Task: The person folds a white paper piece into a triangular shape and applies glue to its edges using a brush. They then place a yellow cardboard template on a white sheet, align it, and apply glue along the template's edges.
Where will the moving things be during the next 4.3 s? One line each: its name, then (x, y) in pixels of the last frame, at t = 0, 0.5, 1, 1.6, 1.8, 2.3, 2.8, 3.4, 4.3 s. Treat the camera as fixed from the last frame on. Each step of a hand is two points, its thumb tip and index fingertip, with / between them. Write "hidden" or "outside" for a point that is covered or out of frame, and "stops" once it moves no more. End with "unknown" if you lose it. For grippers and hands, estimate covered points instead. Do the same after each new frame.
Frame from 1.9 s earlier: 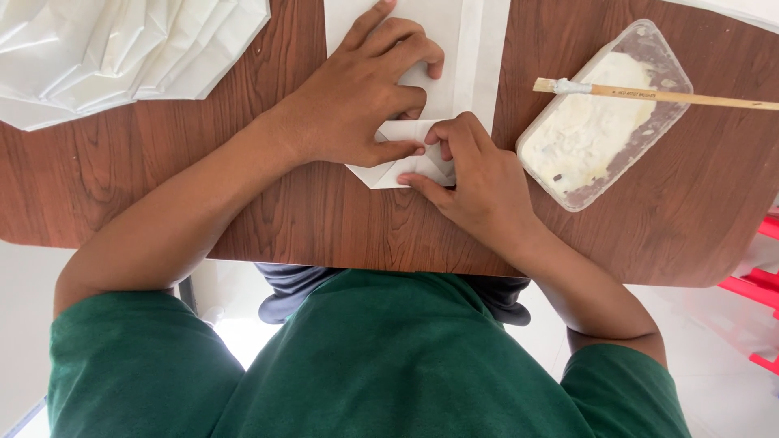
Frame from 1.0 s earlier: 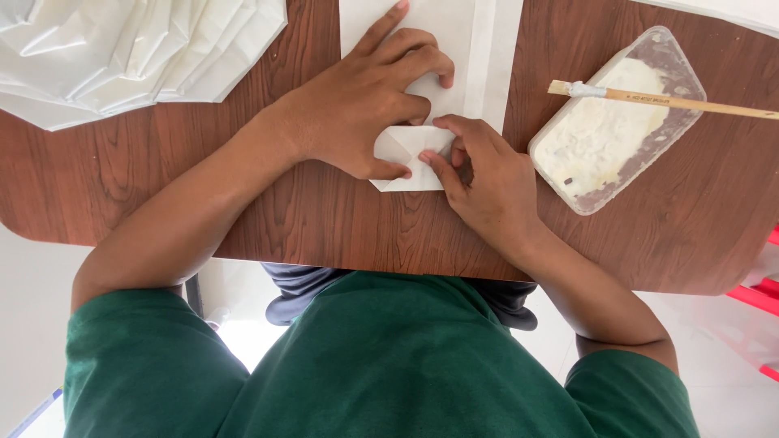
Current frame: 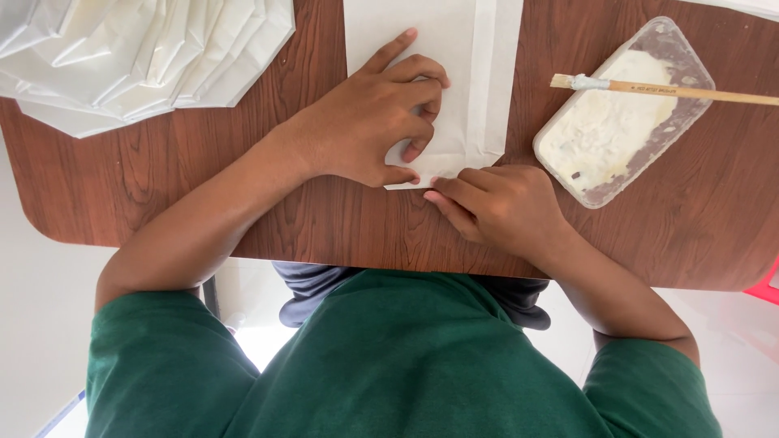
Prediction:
folded white paper bag: (453, 79) (451, 76) (445, 90) (452, 94) (459, 89) (422, 196) (411, 185) outside outside
yellow cardboard template: hidden outside outside outside outside (211, 138) (112, 153) (230, 147) (343, 177)
left hand: (416, 184)/(401, 156) (421, 196)/(399, 157) (409, 200)/(389, 159) (401, 199)/(426, 165) (434, 182)/(414, 125) (276, 205)/(249, 170) (233, 213)/(250, 165) (209, 201)/(226, 173) (327, 207)/(341, 162)
right hand: (429, 189)/(443, 187) (456, 163)/(493, 96) (466, 170)/(504, 101) (473, 165)/(473, 140) (511, 154)/(497, 150) (532, 213)/(520, 183) (538, 231)/(527, 227) (771, 130)/(729, 138) outside

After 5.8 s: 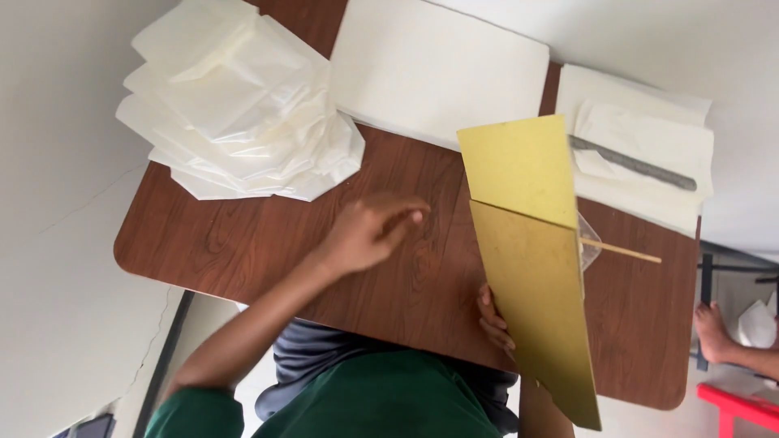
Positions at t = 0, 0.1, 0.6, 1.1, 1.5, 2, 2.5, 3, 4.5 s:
yellow cardboard template: (529, 237) (529, 245) (519, 271) (501, 279) (550, 306) (611, 359) (573, 412) (599, 395) (674, 385)
white paper sheet: (438, 73) (438, 73) (456, 79) (475, 70) (443, 110) (458, 200) (397, 241) (404, 295) (436, 257)
clear plastic glue tub: (587, 243) (587, 243) (587, 243) (587, 243) (587, 243) (587, 243) (587, 243) (587, 243) (563, 247)
wooden glue brush: (609, 248) (609, 248) (609, 248) (609, 248) (609, 248) (609, 248) (609, 248) (609, 248) (593, 244)
left hand: (413, 219)/(428, 204) (424, 189)/(433, 178) (435, 136)/(442, 116) (438, 55)/(441, 62) (450, 192)/(422, 210) (416, 270)/(418, 254) (368, 270)/(350, 280) (405, 323)/(409, 311) (528, 287)/(505, 248)
right hand: (538, 299)/(480, 297) (543, 309)/(482, 304) (562, 313)/(508, 293) (545, 310)/(509, 286) (536, 317)/(507, 289) (536, 327)/(512, 296) (579, 355)/(563, 310) (559, 363)/(527, 332) (633, 314)/(627, 325)

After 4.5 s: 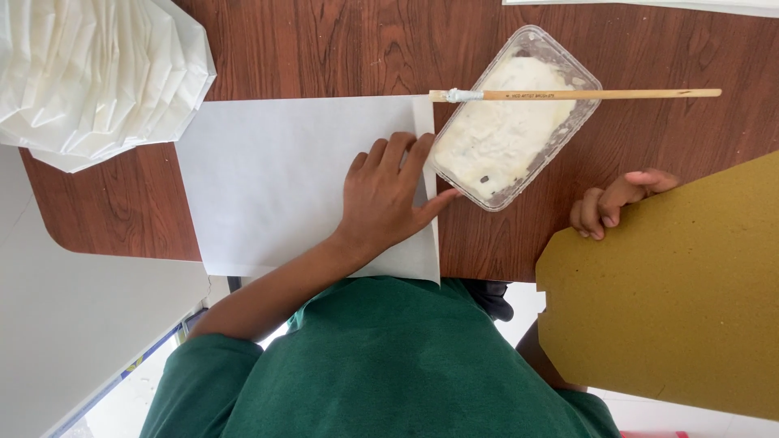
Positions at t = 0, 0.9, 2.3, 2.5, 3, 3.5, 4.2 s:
yellow cardboard template: (669, 292) (641, 337) (361, 101) (327, 95) (373, 68) (392, 75) (392, 75)
white paper sheet: (310, 189) (311, 186) (340, 161) stops
clear plastic glue tub: (514, 118) (576, 124) stops
wooden glue brush: (576, 95) (622, 55) stops
left hand: (464, 188)/(428, 139) (334, 207)/(321, 172) (277, 180)/(282, 150) (278, 180)/(282, 150) stops
right hand: (644, 188)/(625, 209) (610, 255)/(565, 262) (411, 109)/(438, 70) (360, 169)/(400, 105) (385, 230)/(377, 191) (393, 222)/(385, 194) (392, 221)/(385, 194)

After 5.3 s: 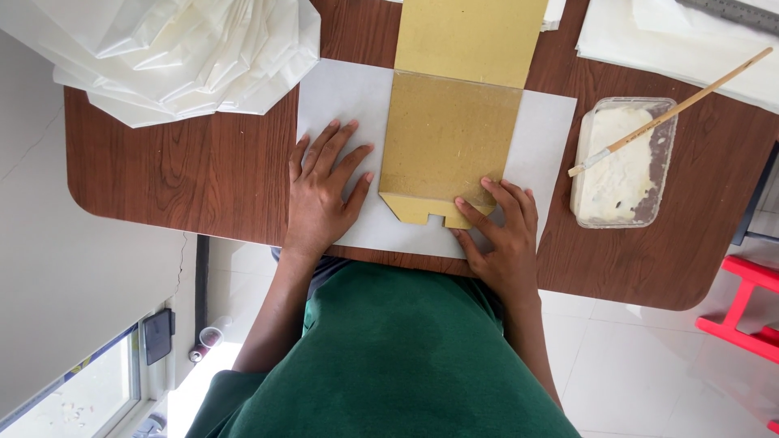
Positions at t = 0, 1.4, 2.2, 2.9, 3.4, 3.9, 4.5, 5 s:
white paper sheet: (426, 164) (426, 164) (426, 164) (426, 164) (426, 164) (434, 160) (458, 168) (465, 167)
left hand: (371, 172)/(372, 152) (363, 172)/(366, 154) (337, 223)/(292, 187) (338, 222)/(295, 188) (338, 222)/(294, 188) (336, 224)/(325, 199) (436, 253)/(443, 242) (446, 199)/(455, 167)

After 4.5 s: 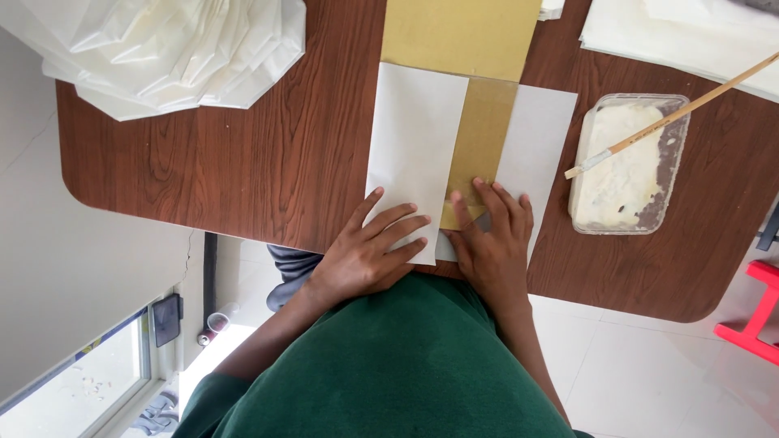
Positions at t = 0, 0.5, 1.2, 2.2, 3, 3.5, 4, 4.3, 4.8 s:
left hand: (420, 255)/(426, 244) (431, 200)/(441, 167) (440, 210)/(458, 151) (436, 206)/(462, 148) (432, 196)/(465, 150) (434, 184)/(445, 157) (414, 183)/(445, 144) (415, 187)/(448, 145) (419, 165)/(450, 140)
right hand: (447, 226)/(455, 194) (449, 228)/(447, 200) (446, 228)/(465, 196) (480, 217)/(492, 199) (502, 200)/(490, 203) (478, 178)/(476, 164) (492, 140)/(502, 111) (492, 143)/(497, 115) (493, 143)/(491, 130)

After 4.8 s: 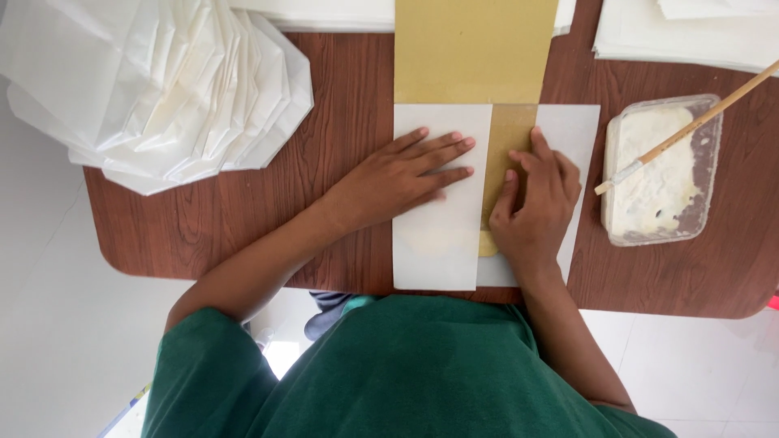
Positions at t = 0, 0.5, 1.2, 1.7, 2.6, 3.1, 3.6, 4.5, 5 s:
white paper sheet: (469, 197) (471, 200) (477, 205) (467, 199) (455, 198) (445, 201) (438, 201) stops
left hand: (442, 198)/(471, 171) (432, 170)/(466, 164) (469, 177)/(468, 166) (470, 174)/(474, 142) (442, 160)/(471, 131) (466, 164)/(453, 135) (451, 155)/(464, 122) (440, 145)/(458, 122) (437, 147)/(434, 136)
right hand: (516, 170)/(513, 159) (413, 276)/(393, 242) (520, 272)/(508, 260) (537, 259)/(543, 264) (468, 270)/(470, 267) (491, 222)/(488, 215) (452, 200)/(464, 142) (454, 299)/(443, 283) (469, 194)/(484, 148)

